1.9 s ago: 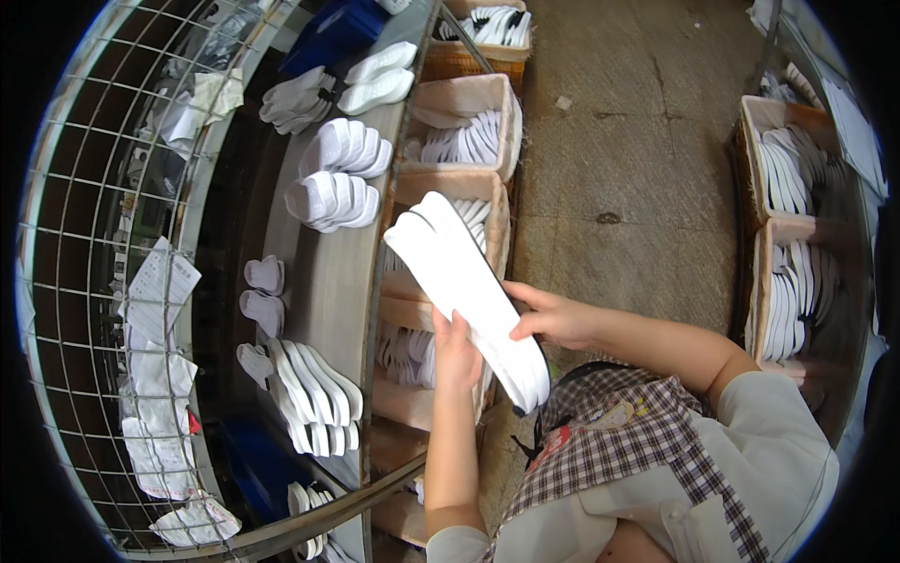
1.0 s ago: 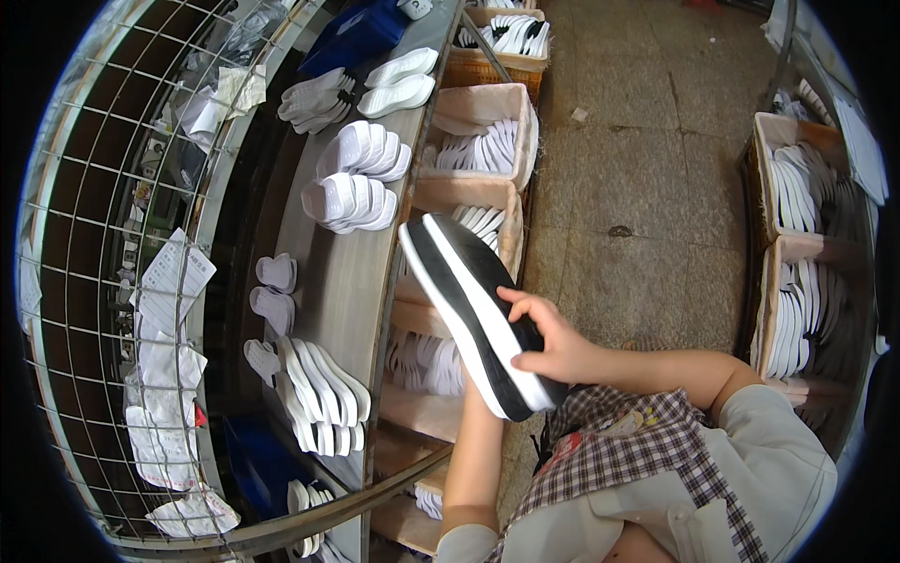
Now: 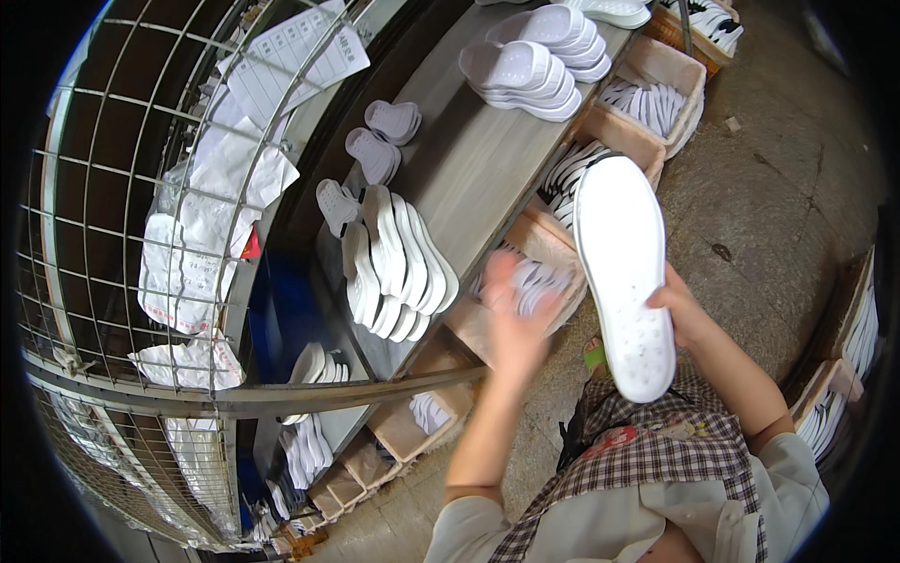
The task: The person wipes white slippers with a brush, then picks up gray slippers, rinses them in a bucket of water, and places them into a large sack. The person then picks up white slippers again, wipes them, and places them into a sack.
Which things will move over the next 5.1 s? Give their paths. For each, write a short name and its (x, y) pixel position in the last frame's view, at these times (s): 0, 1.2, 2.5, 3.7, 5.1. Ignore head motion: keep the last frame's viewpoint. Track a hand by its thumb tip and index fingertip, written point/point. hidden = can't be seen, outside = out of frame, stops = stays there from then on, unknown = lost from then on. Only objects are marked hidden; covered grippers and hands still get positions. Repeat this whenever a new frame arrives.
pair of white soles with black tread: (624, 274) (652, 289) (693, 305) hidden hidden
small stack of white soles: (366, 298) (357, 293) (531, 168) (513, 144) (511, 143)
left hand: (543, 297)/(513, 263) (342, 295)/(358, 290) (540, 164)/(511, 156) (533, 154)/(518, 135) (538, 269)/(541, 244)
right hand: (648, 302)/(642, 255) (676, 292)/(641, 282) (704, 324)/(699, 312) (622, 203)/(635, 188) (617, 350)/(624, 348)

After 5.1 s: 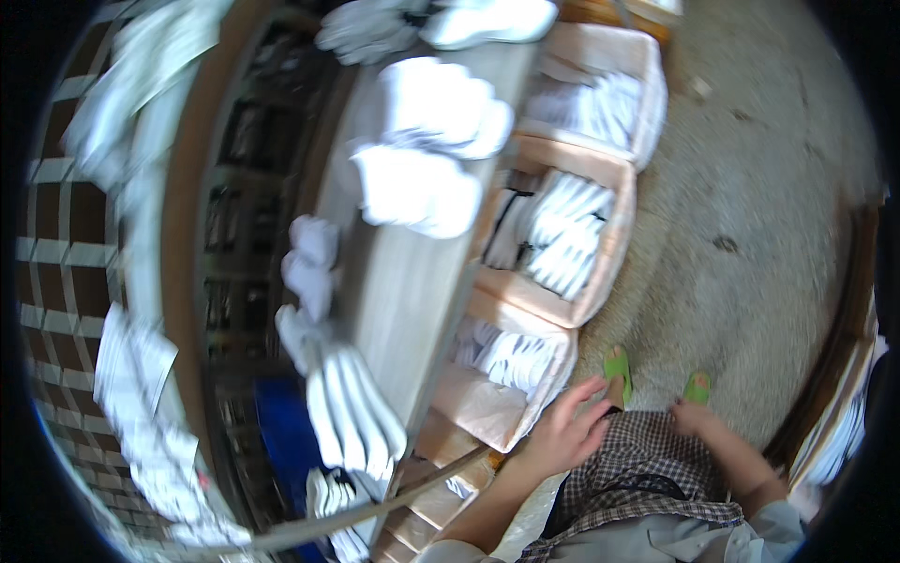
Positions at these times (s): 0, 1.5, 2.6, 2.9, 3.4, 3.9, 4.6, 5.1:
pair of white soles with black tread: (300, 336) (270, 332) (530, 381) (529, 393) (609, 434) (623, 437) (619, 418) (590, 425)
stack of white soles with black tread: (352, 405) (352, 405) (352, 405) (352, 405) (352, 405) (352, 405) (352, 405) (319, 405)
left hand: (605, 421)/(606, 393) (289, 358)/(282, 349) (525, 545)/(526, 460) (582, 456)/(580, 398) (662, 473)/(675, 446) (685, 468)/(702, 435) (630, 463)/(600, 405) (294, 428)/(318, 415)
right hand: (673, 419)/(677, 409) (697, 424)/(705, 408) outside/(614, 484) outside/(684, 503) (690, 499)/(672, 463) (737, 515)/(730, 460) (671, 497)/(660, 408) (622, 467)/(614, 403)

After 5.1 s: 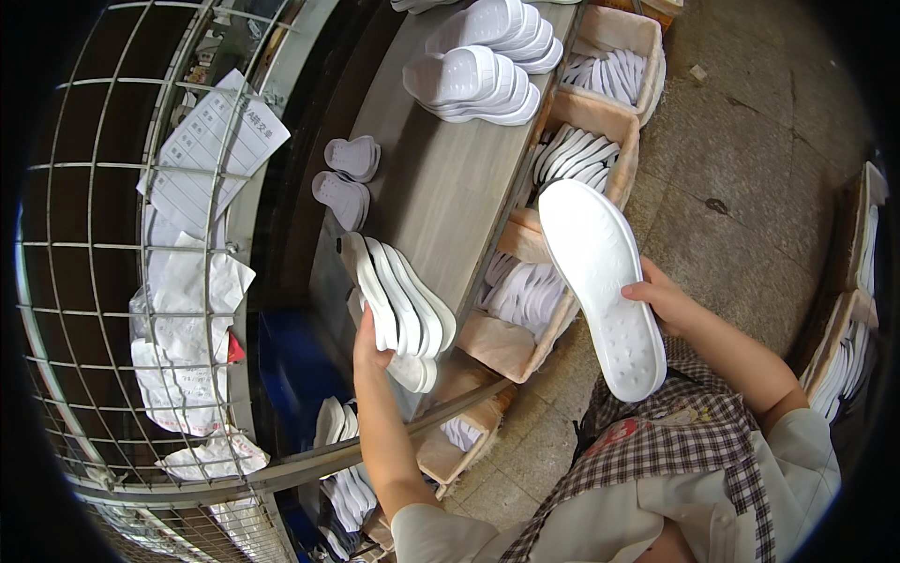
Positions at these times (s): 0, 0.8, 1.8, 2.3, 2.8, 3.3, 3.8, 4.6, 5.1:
pair of white soles with black tread: (602, 289) (570, 309) (748, 331) (747, 361) (530, 144) (505, 136) (516, 136) hidden hidden
stack of white soles with black tread: (384, 294) (385, 287) (736, 363) (737, 383) (532, 146) (493, 130) (505, 130) hidden hidden
left hand: (365, 302)/(384, 296) (371, 289)/(391, 284) (688, 333)/(675, 272) (667, 376)/(674, 341) (516, 192)/(489, 183) (478, 164)/(464, 146) (512, 179)/(501, 161) (355, 250)/(334, 248) (337, 236)/(346, 235)
right hand: (622, 291)/(615, 260) (581, 314)/(590, 278) (732, 320)/(707, 301) (736, 310)/(726, 312) (718, 333)/(719, 336) (697, 374)/(696, 374) (700, 358)/(699, 359) (732, 378)/(734, 377) (693, 339)/(700, 333)

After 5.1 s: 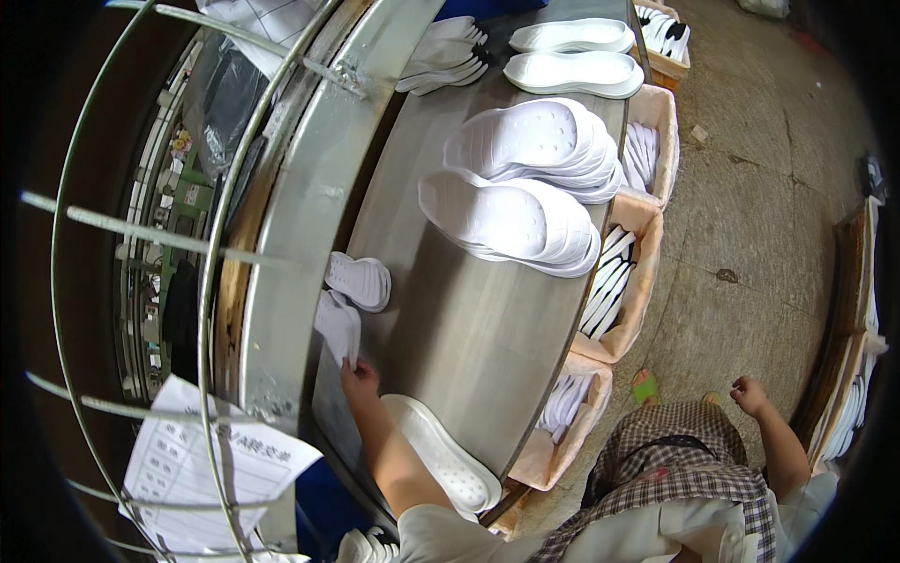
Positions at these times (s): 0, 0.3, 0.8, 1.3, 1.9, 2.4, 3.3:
bunch of lavender-white soles: (346, 310) (360, 289) (345, 298) (668, 361) (805, 228) (798, 232) (784, 213)
left hand: (337, 358)/(348, 356) (335, 314)/(350, 312) (363, 326)/(368, 317) (714, 486)/(670, 441) (798, 249)/(773, 229) (790, 240)/(786, 228) (772, 247)/(747, 224)
right hand: (734, 394)/(737, 387) (728, 396)/(731, 387) (745, 371)/(746, 362) (797, 332)/(742, 296) unknown

